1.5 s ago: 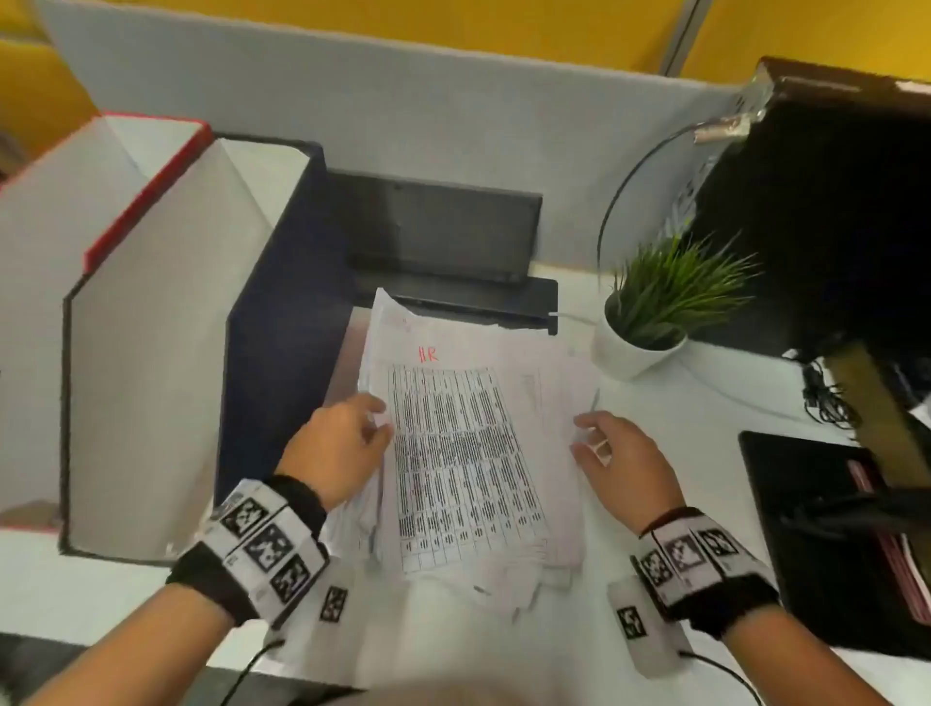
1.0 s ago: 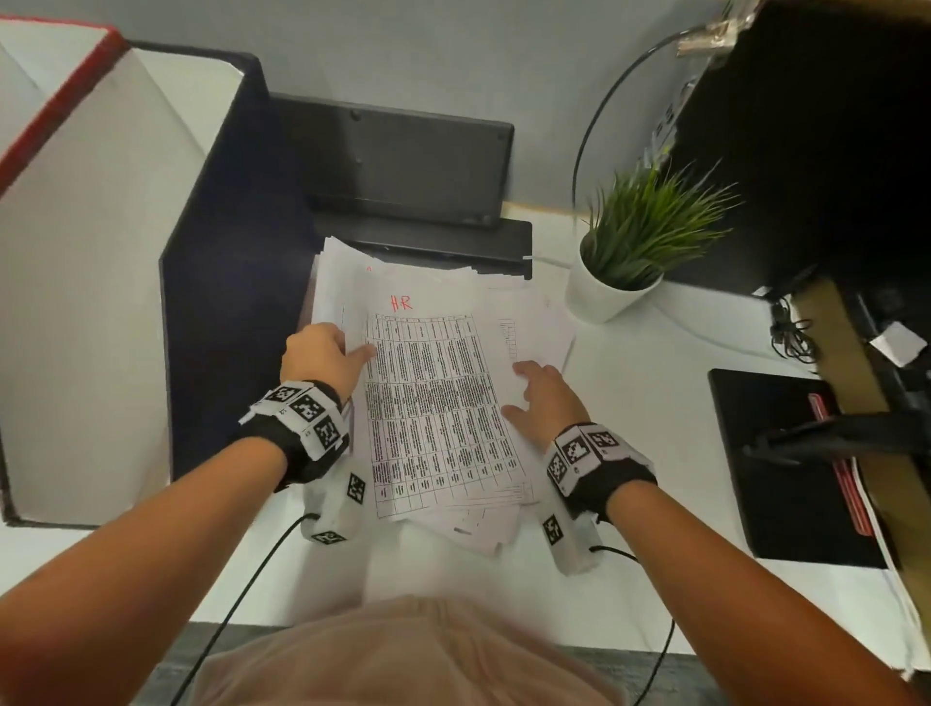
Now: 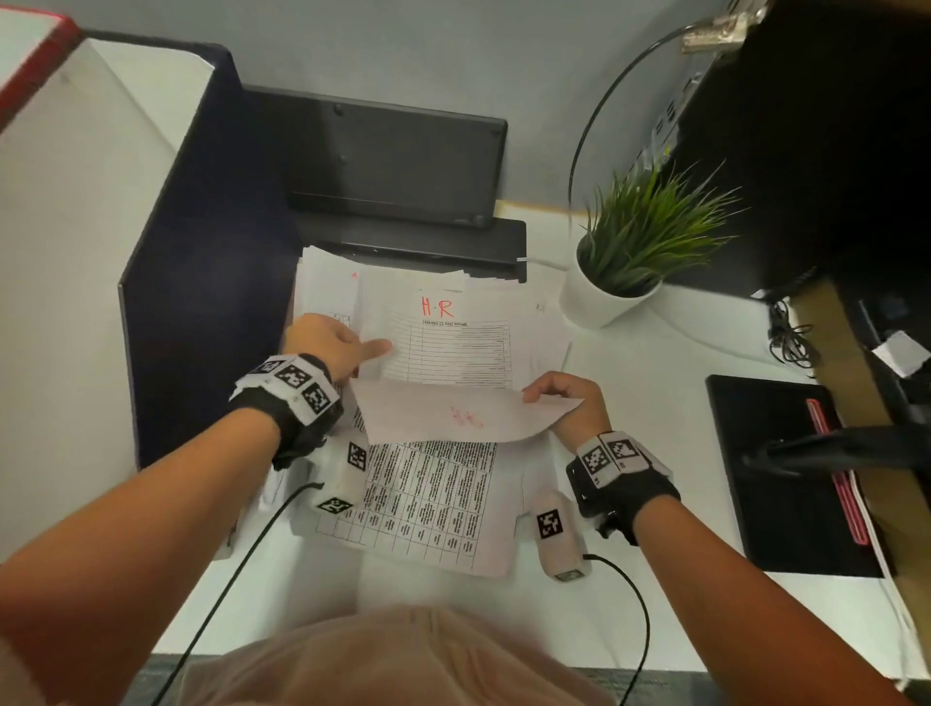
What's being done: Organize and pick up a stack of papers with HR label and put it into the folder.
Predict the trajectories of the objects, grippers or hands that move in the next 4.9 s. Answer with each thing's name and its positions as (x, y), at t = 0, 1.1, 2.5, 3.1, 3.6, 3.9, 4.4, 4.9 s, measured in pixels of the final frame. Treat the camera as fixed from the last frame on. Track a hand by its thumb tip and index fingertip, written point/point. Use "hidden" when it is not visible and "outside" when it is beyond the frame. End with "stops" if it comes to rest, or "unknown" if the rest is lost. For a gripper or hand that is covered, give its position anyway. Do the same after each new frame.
stack of papers labeled HR: (436, 459) (449, 433) (447, 443) (451, 463) (453, 445) (450, 444) (453, 458) (454, 459)
left hand: (387, 340)/(358, 361) (370, 332)/(378, 347) (354, 342)/(376, 346) (384, 337)/(370, 358) (370, 357)/(388, 352) (373, 360)/(382, 361) (401, 350)/(384, 358) (388, 335)/(394, 332)
right hand: (535, 404)/(526, 403) (531, 390)/(541, 386) (534, 394)/(542, 390) (549, 413)/(554, 396) (537, 402)/(557, 390) (530, 400)/(543, 396) (551, 413)/(555, 400) (562, 415)/(567, 413)

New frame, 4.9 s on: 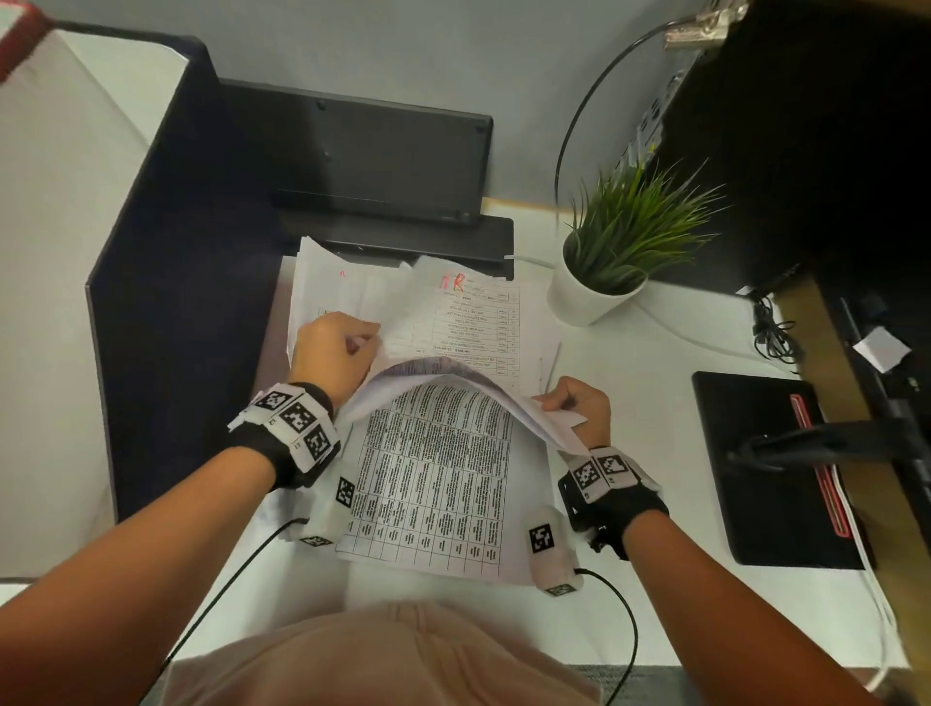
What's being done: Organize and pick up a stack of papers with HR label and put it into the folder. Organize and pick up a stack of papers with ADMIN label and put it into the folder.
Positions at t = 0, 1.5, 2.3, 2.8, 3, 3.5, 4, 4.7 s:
stack of papers labeled HR: (441, 459) (457, 328) (446, 225) outside outside outside outside outside
left hand: (373, 335)/(379, 331) (393, 286)/(379, 255) (374, 273)/(362, 238) outside outside outside outside (347, 355)/(340, 347)
right hand: (549, 413)/(553, 411) (549, 269)/(565, 240) (509, 270)/(540, 227) (475, 397)/(509, 353) (476, 413)/(524, 366) (476, 423)/(530, 369) (481, 427)/(525, 369) (476, 427)/(507, 372)

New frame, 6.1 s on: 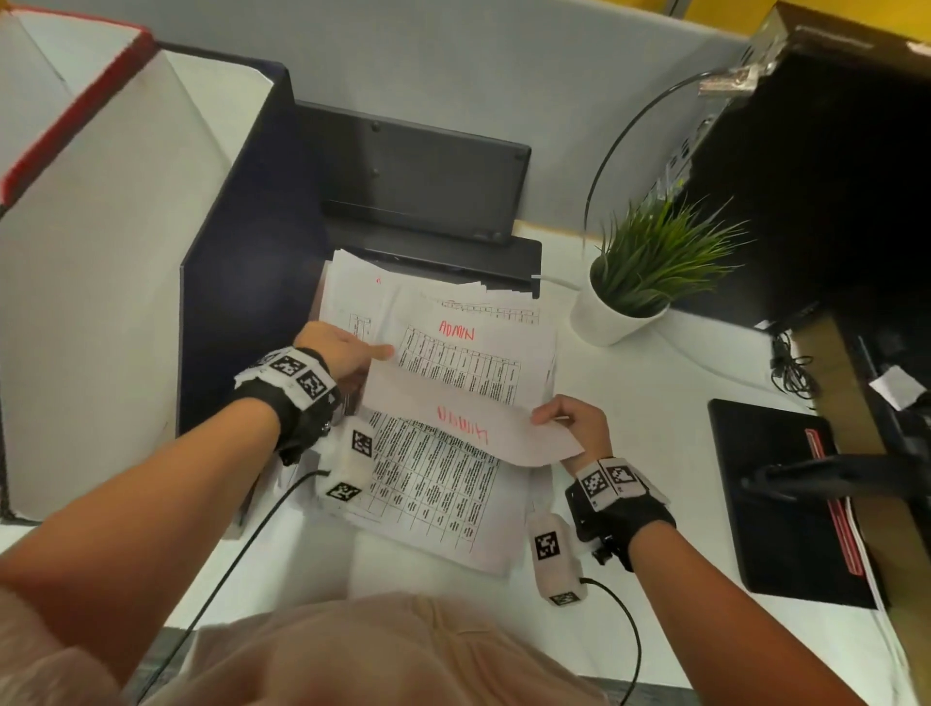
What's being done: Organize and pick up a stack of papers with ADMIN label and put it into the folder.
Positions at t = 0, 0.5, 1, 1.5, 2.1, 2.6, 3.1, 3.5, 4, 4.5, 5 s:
stack of papers labeled ADMIN: (444, 459) (441, 452) (444, 451) (450, 465) (455, 450) (452, 465) (455, 460) (459, 452) (458, 457) (460, 464) (463, 457)
left hand: (393, 351)/(374, 361) (376, 342)/(394, 327) (367, 326)/(389, 342) (388, 363)/(379, 373) (381, 366)/(389, 364) (398, 348)/(371, 349) (394, 350)/(384, 370) (385, 352)/(393, 350) (371, 321)/(395, 339) (391, 364)/(380, 371) (377, 368)/(393, 364)
right hand: (541, 423)/(542, 421) (542, 424)/(541, 419) (540, 426)/(543, 425) (540, 426)/(544, 406) (528, 415)/(555, 371) (549, 426)/(555, 428) (545, 424)/(545, 406) (552, 421)/(562, 419) (550, 428)/(546, 427) (552, 427)/(549, 422) (563, 421)/(566, 418)

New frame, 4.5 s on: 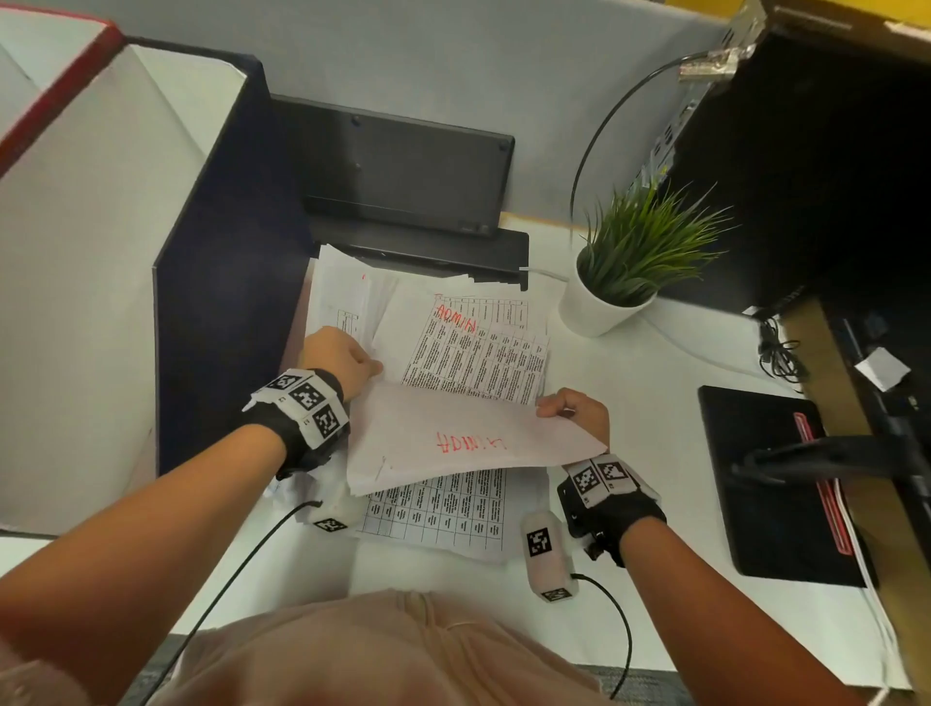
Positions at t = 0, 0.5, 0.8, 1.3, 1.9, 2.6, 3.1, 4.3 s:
left hand: (379, 361)/(368, 368) (364, 365)/(380, 361) (364, 359)/(381, 362) (393, 357)/(369, 360) (401, 353)/(391, 352) (364, 339)/(361, 344) (403, 366)/(372, 373) (363, 350)/(343, 355)
right hand: (542, 419)/(539, 414) (554, 412)/(556, 410) (527, 409)/(530, 404) (541, 419)/(544, 422) (552, 416)/(554, 414) (546, 418)/(557, 420) (547, 416)/(553, 420) (543, 426)/(548, 423)

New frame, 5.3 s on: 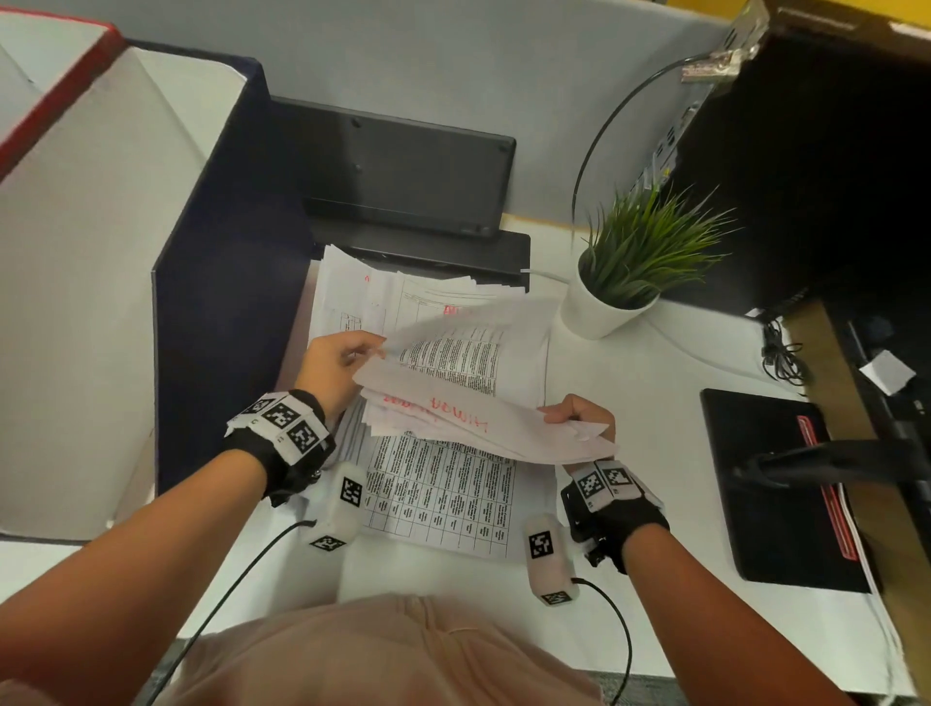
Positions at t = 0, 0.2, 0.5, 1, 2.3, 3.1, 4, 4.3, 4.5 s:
stack of papers labeled ADMIN: (454, 448) (453, 452) (453, 452) (457, 460) (463, 454) (464, 452) (472, 416) (484, 371) (510, 273)
left hand: (383, 358)/(393, 342) (379, 369)/(393, 362) (383, 368)/(394, 371) (407, 356)/(384, 352) (383, 354)/(411, 351) (422, 358)/(412, 349) (382, 313)/(403, 346) (422, 346)/(421, 317) (409, 277)/(402, 229)
right hand: (547, 430)/(548, 423) (553, 412)/(559, 410) (538, 410)/(530, 392) (540, 428)/(550, 425) (554, 420)/(553, 412) (549, 425)/(557, 428) (545, 375)/(549, 391) (573, 334)/(570, 327) (598, 268)/(612, 241)

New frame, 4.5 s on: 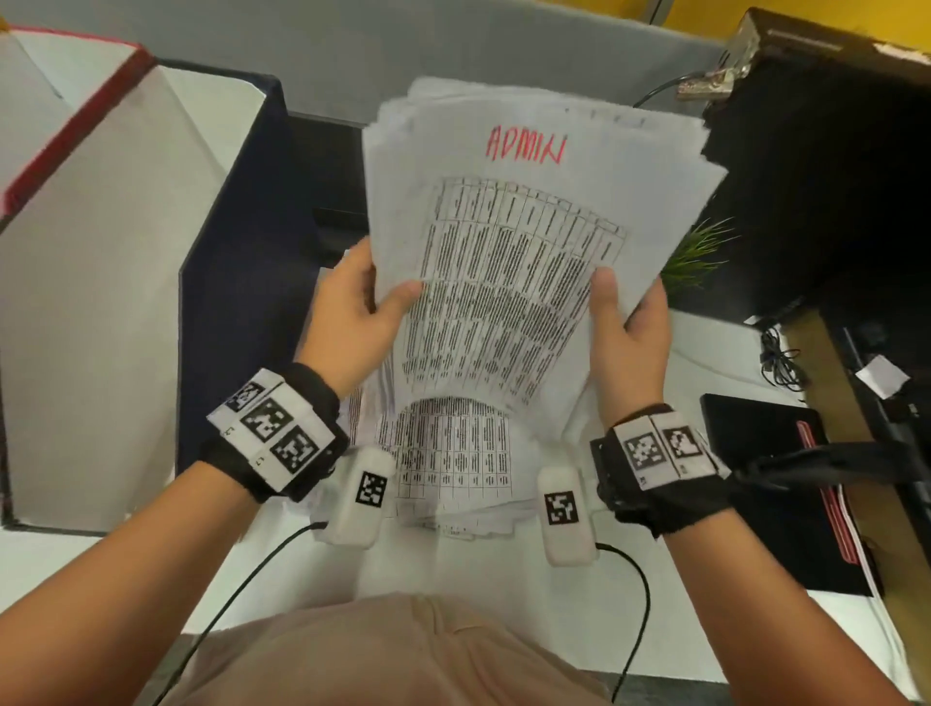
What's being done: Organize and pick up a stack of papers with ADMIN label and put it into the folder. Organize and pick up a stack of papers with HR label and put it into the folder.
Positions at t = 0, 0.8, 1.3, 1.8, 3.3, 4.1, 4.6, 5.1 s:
stack of papers labeled ADMIN: (516, 277) (480, 288) (248, 176) (103, 259) (143, 404) stops
stack of papers labeled HR: (451, 459) (451, 459) (451, 459) (451, 459) (451, 459) (435, 433) (442, 451) (442, 452)
left hand: (419, 281)/(413, 235) (433, 332)/(417, 325) (197, 225)/(171, 205) (63, 283)/(3, 254) (370, 364)/(356, 378) (339, 353)/(366, 342) (369, 371)/(326, 360) (338, 378)/(336, 386)
right hand: (600, 273)/(613, 247) (510, 329)/(542, 305) (489, 322)/(498, 302) (490, 430)/(529, 380) (481, 443)/(517, 387) (520, 409)/(521, 405) (528, 428)/(525, 413) (523, 431)/(521, 424)

